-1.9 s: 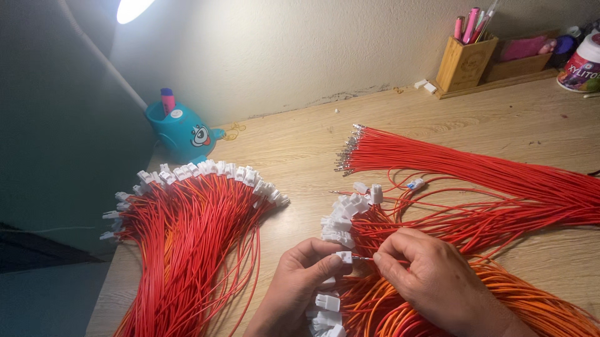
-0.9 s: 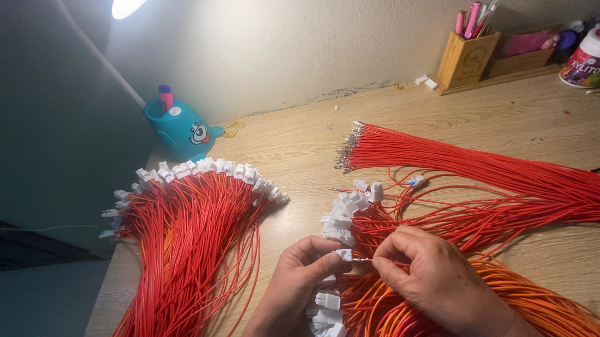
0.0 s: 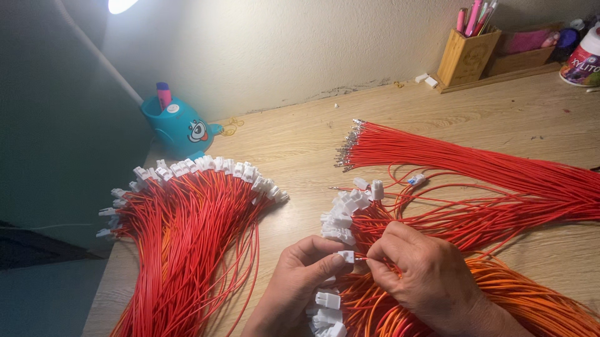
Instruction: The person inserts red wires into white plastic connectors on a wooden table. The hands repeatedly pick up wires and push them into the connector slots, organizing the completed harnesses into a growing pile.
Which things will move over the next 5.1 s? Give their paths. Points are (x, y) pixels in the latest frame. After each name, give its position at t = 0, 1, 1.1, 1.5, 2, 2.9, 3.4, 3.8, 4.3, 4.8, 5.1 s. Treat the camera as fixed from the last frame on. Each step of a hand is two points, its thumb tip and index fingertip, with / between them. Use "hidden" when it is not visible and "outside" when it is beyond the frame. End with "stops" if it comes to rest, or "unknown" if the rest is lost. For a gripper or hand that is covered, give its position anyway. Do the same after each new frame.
white plastic connector: (347, 256) (346, 256) (345, 257) (345, 254) (343, 254) (347, 257) (347, 256) (348, 257) (352, 261) (348, 254) (355, 240)
red wire with metal terminal: (363, 259) (361, 261) (360, 261) (367, 258) (367, 260) (363, 263) (363, 262) (364, 262) (360, 265) (359, 259) (369, 242)
right hand: (376, 260)/(379, 265) (368, 263)/(376, 268) (368, 263)/(376, 268) (376, 261)/(385, 267) (375, 263)/(386, 268) (372, 266)/(381, 271) (372, 265)/(380, 269) (373, 267)/(382, 270) (361, 269)/(370, 272) (362, 261)/(372, 269) (373, 243)/(380, 247)

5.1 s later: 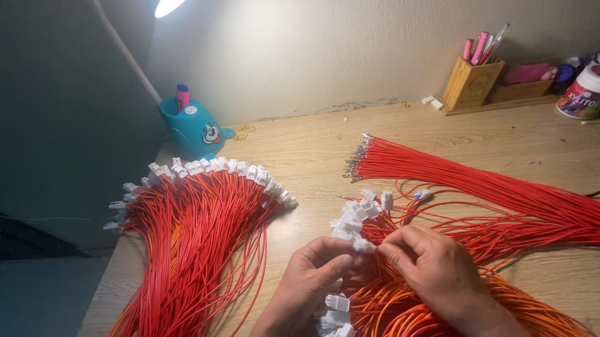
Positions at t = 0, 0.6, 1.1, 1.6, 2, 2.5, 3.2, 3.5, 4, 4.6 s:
white plastic connector: hidden hidden hidden hidden hidden (331, 278) (335, 267) (337, 269) (344, 264) (350, 264)
red wire with metal terminal: hidden hidden hidden (374, 292) (359, 270) (362, 265) (359, 271) (359, 269) (364, 274) (366, 269)
left hand: (354, 258)/(354, 250) (347, 247)/(357, 272) (350, 267)/(353, 270) (342, 285)/(358, 268) (339, 263)/(344, 271) (330, 264)/(338, 267) (339, 263)/(347, 261) (340, 265)/(346, 263) (342, 266)/(342, 258) (346, 269)/(346, 261)
right hand: (381, 250)/(387, 254) (384, 208)/(382, 201) (393, 188)/(390, 187) (379, 292)/(379, 296) (362, 273)/(367, 282) (368, 269)/(368, 277) (364, 273)/(365, 279) (365, 272)/(364, 278) (370, 278)/(376, 280) (375, 275)/(380, 278)

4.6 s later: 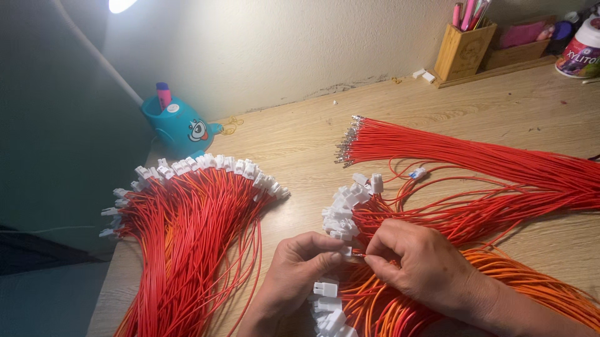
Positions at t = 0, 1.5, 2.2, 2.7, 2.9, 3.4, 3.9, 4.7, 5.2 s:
left hand: (342, 256)/(342, 248) (347, 257)/(343, 251) (349, 258)/(346, 252) (348, 256)/(344, 253) (346, 254)/(343, 251) (348, 258)/(344, 252) (349, 256)/(345, 250) (336, 249)/(333, 240) (320, 232)/(325, 244)
right hand: (371, 259)/(377, 263) (367, 261)/(371, 263) (369, 260)/(373, 261) (366, 261)/(372, 264) (364, 260)/(369, 261) (363, 258)/(369, 261) (360, 260)/(364, 259) (340, 269)/(358, 270) (345, 267)/(355, 266)

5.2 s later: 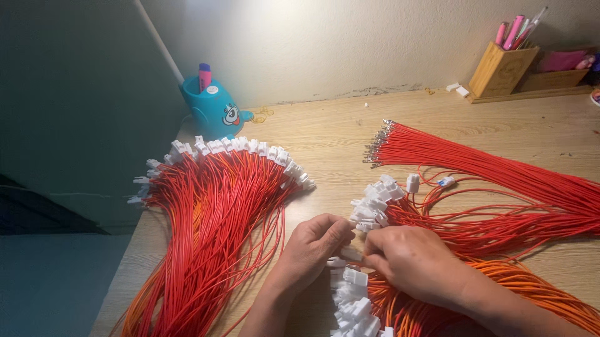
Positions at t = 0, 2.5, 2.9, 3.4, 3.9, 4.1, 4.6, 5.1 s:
white plastic connector: hidden (360, 244) (370, 243) (374, 241) stops
red wire with metal terminal: hidden (497, 91) (405, 247) (402, 244) (405, 242) stops
left hand: (350, 223)/(351, 235) (365, 246)/(364, 236) (366, 240)/(367, 236) (372, 243)/(372, 234) stops
right hand: (366, 261)/(375, 262) (510, 105)/(501, 103) (415, 250)/(414, 251) (409, 246)/(415, 250) (412, 245)/(420, 249) stops

